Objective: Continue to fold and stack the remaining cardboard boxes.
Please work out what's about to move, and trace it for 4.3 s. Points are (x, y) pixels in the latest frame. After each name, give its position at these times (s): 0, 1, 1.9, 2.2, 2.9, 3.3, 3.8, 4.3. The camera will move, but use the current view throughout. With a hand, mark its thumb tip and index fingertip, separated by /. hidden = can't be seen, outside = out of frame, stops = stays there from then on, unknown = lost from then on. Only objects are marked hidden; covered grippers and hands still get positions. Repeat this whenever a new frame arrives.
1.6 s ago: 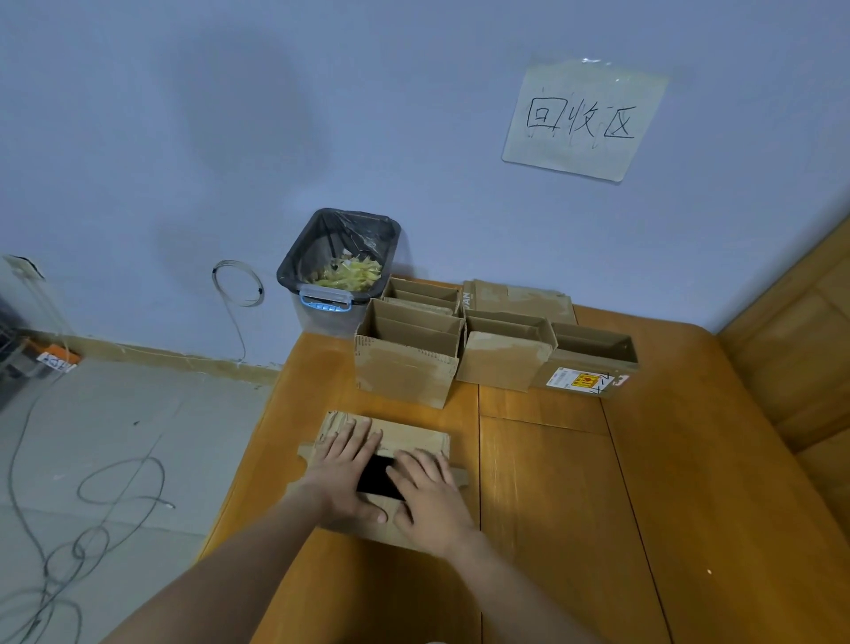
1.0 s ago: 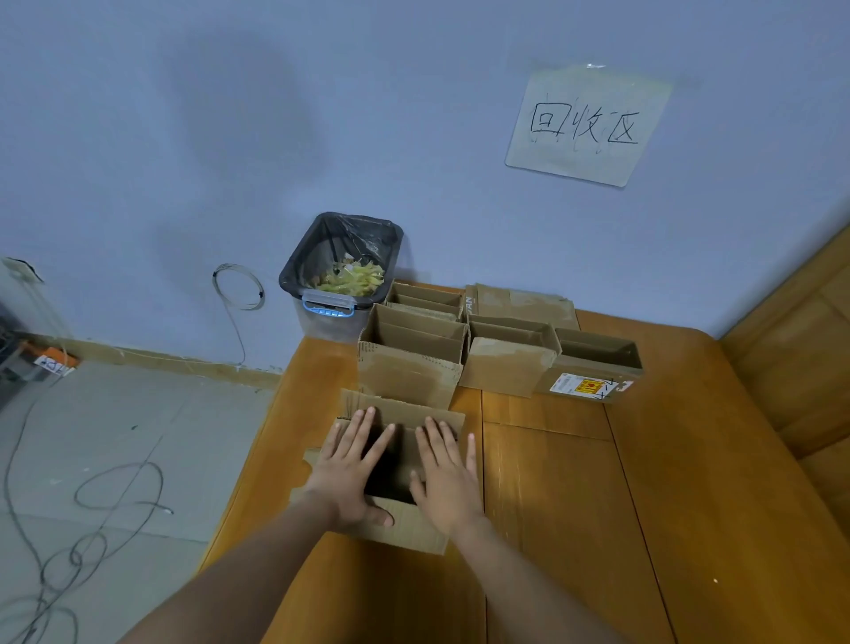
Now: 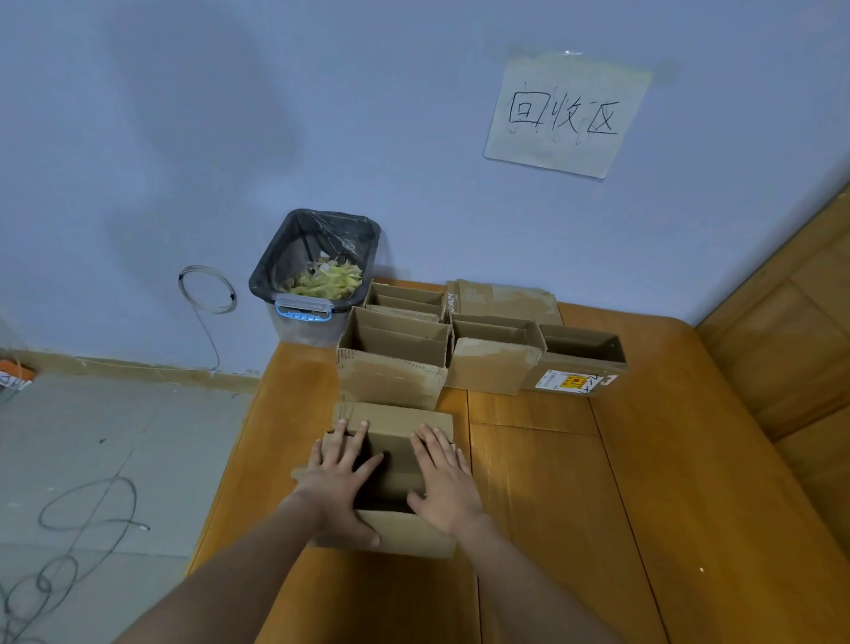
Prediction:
plain brown cardboard box: (385, 481) (409, 484) (412, 481) (410, 477) (419, 478) (414, 474) (419, 474) (428, 526)
left hand: (378, 543)/(382, 451) (413, 493)/(402, 448) (345, 488)/(327, 443) (350, 488)/(332, 436) (393, 543)/(384, 448) (391, 517)/(389, 461) (399, 484)/(388, 446) (412, 469)/(382, 450)
right hand: (409, 487)/(413, 429) (422, 498)/(424, 451) (494, 491)/(484, 455) (503, 496)/(495, 450) (450, 528)/(458, 458) (445, 528)/(448, 457) (461, 483)/(455, 434) (472, 481)/(481, 445)

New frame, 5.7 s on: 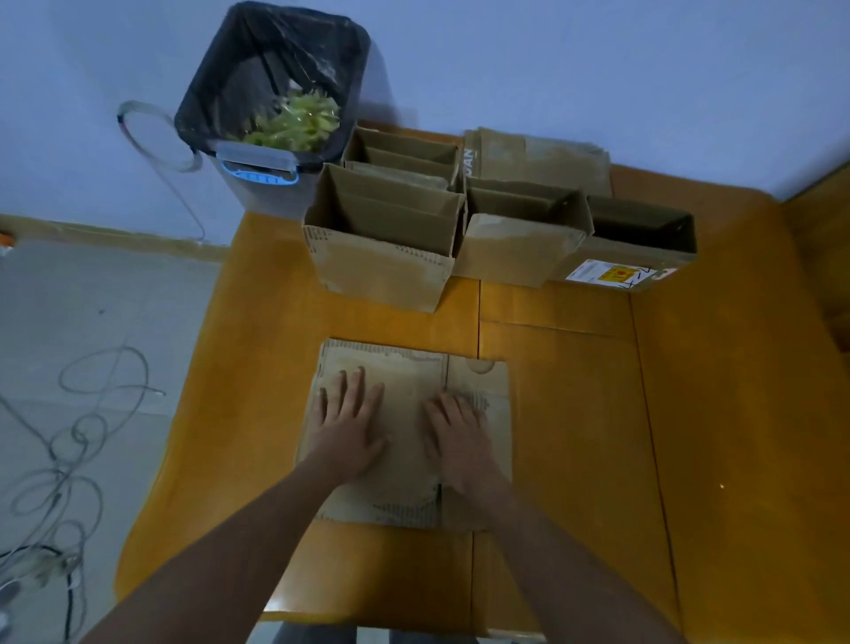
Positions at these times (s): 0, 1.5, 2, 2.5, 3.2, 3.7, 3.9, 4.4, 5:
plain brown cardboard box: (405, 434) (406, 433) (413, 435) (469, 411) (587, 351) (654, 301) (663, 240) (647, 145) (643, 41)
left hand: (392, 433)/(375, 376) (362, 442)/(348, 389) (353, 415)/(344, 375) (392, 376)/(402, 360) (482, 286)/(544, 278) (547, 266)/(563, 242) (560, 201)/(571, 177) (573, 115)/(567, 99) (575, 23)/(571, 4)
right hand: (426, 432)/(427, 397) (457, 443)/(488, 403) (461, 428)/(480, 398) (530, 384)/(554, 350) (623, 333)/(681, 287) (735, 276)/(777, 218) (757, 214)/(788, 161) (755, 101)/(761, 86) (719, 35)/outside

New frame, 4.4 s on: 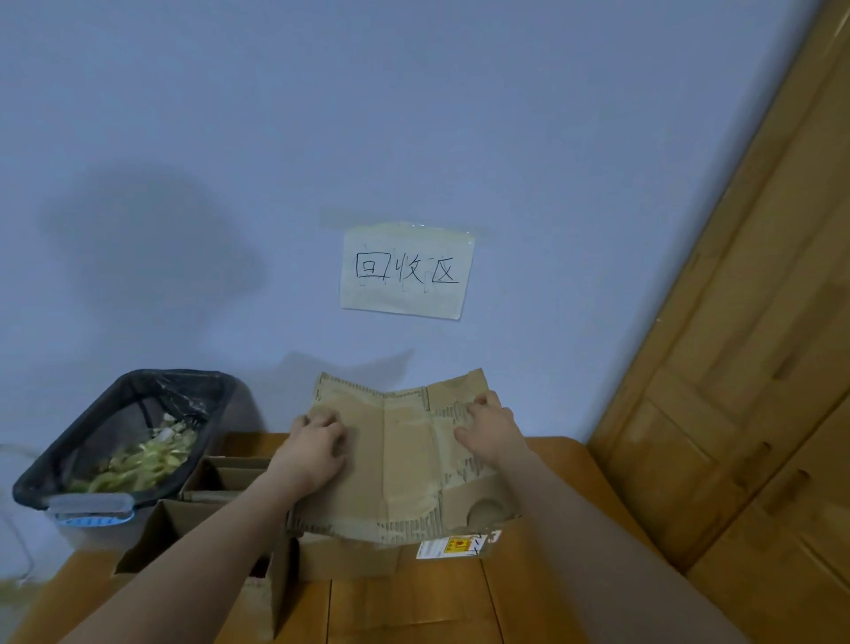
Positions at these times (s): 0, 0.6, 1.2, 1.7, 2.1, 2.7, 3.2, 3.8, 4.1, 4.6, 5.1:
plain brown cardboard box: (401, 461) (407, 385) (393, 464) stops
small cardboard box with yellow stickers: (454, 546) (454, 546) (454, 546) (454, 546) (454, 546) (456, 518) (505, 458) (460, 431) (400, 449) (288, 514) outside
left hand: (346, 449)/(346, 435) (363, 377)/(361, 365) (357, 461)/(355, 446) (362, 446)/(363, 423) (446, 488)/(431, 440) (439, 520)/(447, 472) (483, 470)/(492, 420) (430, 449)/(449, 377) (377, 472)/(392, 380) (261, 534)/(285, 417) outside/(127, 544)
right hand: (459, 425)/(467, 411) (453, 374)/(456, 353) (431, 450)/(429, 434) (433, 444)/(436, 434) (441, 466)/(450, 434) (476, 525)/(461, 468) (516, 476)/(509, 422) (474, 459)/(478, 384) (417, 480)/(427, 391) (319, 547)/(336, 427) outside/(184, 543)

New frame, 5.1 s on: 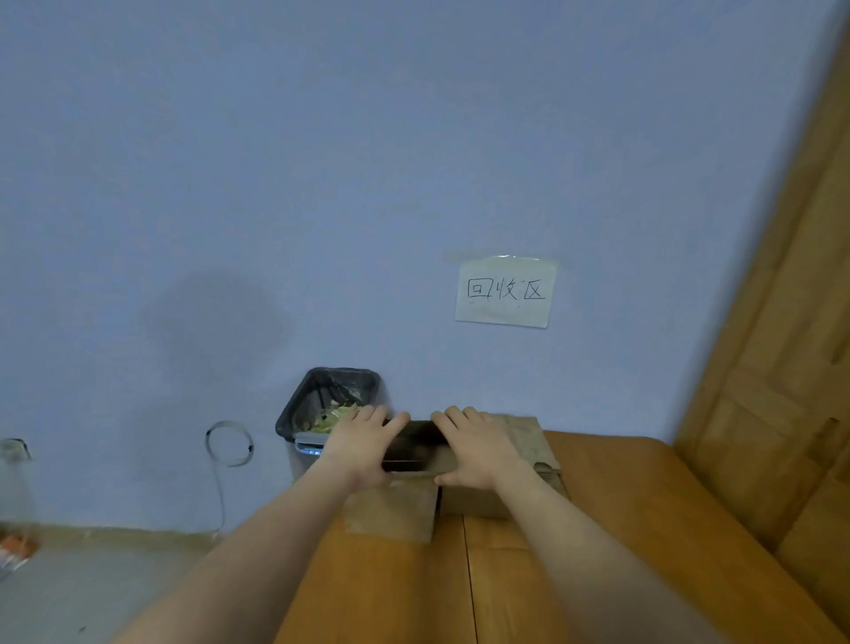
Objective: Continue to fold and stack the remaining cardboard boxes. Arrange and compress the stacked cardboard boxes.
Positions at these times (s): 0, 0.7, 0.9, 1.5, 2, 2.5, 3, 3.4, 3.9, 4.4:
small cardboard box with yellow stickers: (417, 451) (363, 564) (363, 578) (364, 591) (365, 591) (371, 602) (369, 604) (352, 570) (371, 588) (372, 592)
left hand: (396, 469)/(408, 408) (326, 570)/(346, 513) (324, 590)/(345, 532) (335, 633)/(342, 565) (346, 595)/(350, 566) (351, 587)/(342, 539) (349, 589)/(339, 533) (329, 566)/(345, 493) (359, 580)/(366, 558) (368, 553)/(382, 549)
right hand: (433, 474)/(431, 412) (367, 577)/(369, 522) (359, 598)/(368, 541) outside/(365, 579) (362, 612)/(368, 594) (345, 577)/(341, 531) (342, 579)/(337, 530) (337, 546)/(345, 484) (393, 606)/(401, 571) (404, 593)/(401, 591)

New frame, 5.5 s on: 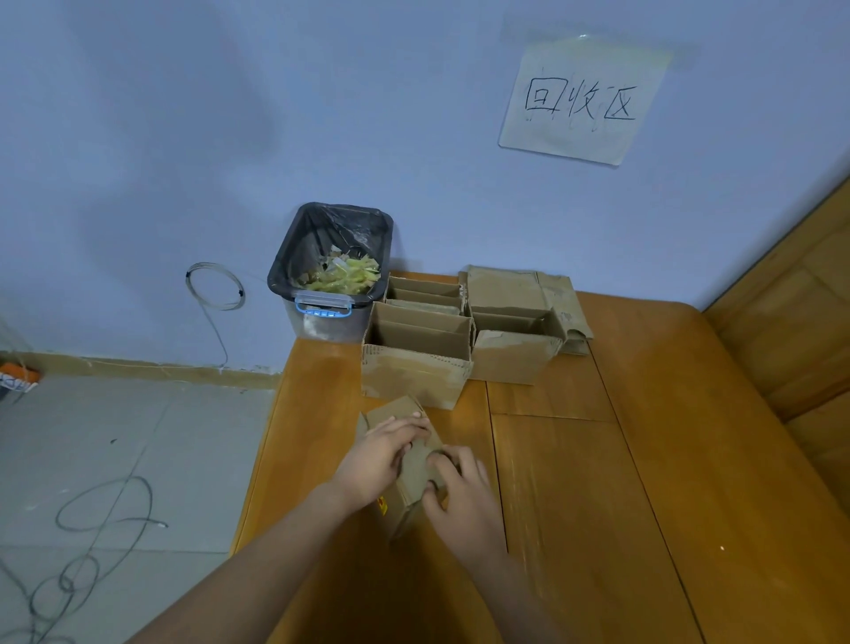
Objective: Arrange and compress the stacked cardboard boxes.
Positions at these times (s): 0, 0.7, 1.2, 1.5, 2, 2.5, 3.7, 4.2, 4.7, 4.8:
left hand: (404, 439)/(428, 425) (402, 443)/(422, 431) (402, 445)/(423, 435) (401, 445)/(425, 433) (406, 443)/(425, 434) (403, 440)/(426, 427) (407, 436)/(429, 427) (406, 440)/(428, 428) (402, 431)/(416, 411) (401, 429)/(412, 407)
right hand: (429, 482)/(424, 459) (428, 497)/(424, 475) (428, 489)/(421, 467) (430, 488)/(426, 475) (435, 490)/(423, 466) (428, 463)/(423, 455) (446, 480)/(432, 440) (426, 497)/(413, 481) (449, 477)/(437, 473) (451, 470)/(438, 467)

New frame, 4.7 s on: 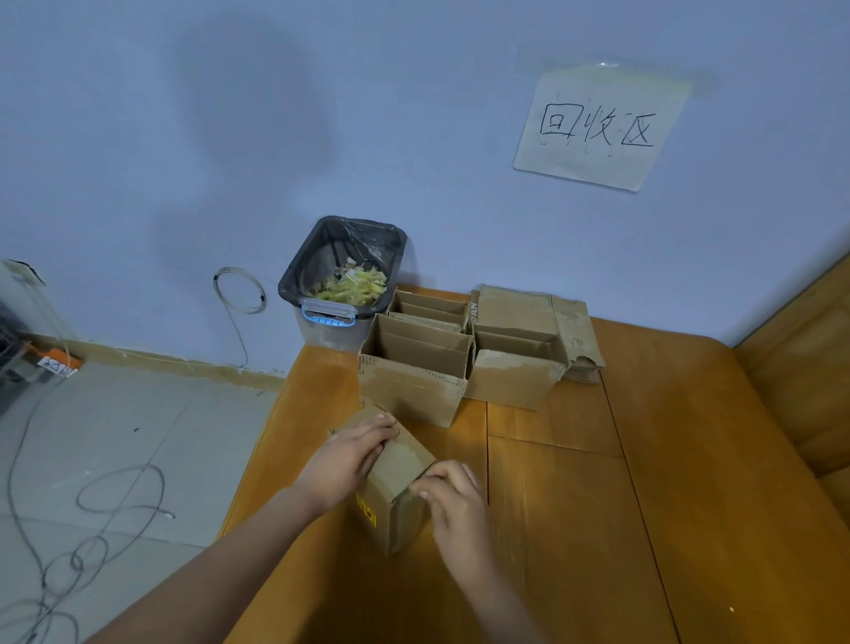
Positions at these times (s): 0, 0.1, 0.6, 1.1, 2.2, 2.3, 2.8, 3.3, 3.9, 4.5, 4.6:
small cardboard box with yellow stickers: (388, 478) (388, 477) (430, 517) (424, 511) (437, 523) stops
left hand: (382, 442)/(400, 424) (381, 440)/(397, 420) (440, 512)/(462, 415) (433, 507)/(421, 432) (403, 542)/(385, 458) (401, 542)/(384, 459) stops
right hand: (424, 494)/(410, 489) (426, 487)/(412, 482) (449, 453)/(432, 450) (454, 478)/(436, 478) (394, 488)/(406, 468) (397, 488)/(402, 478) (406, 492)/(400, 488) (419, 495)/(415, 489) (412, 489)/(409, 489) (431, 504)/(437, 478) (444, 494)/(435, 471)

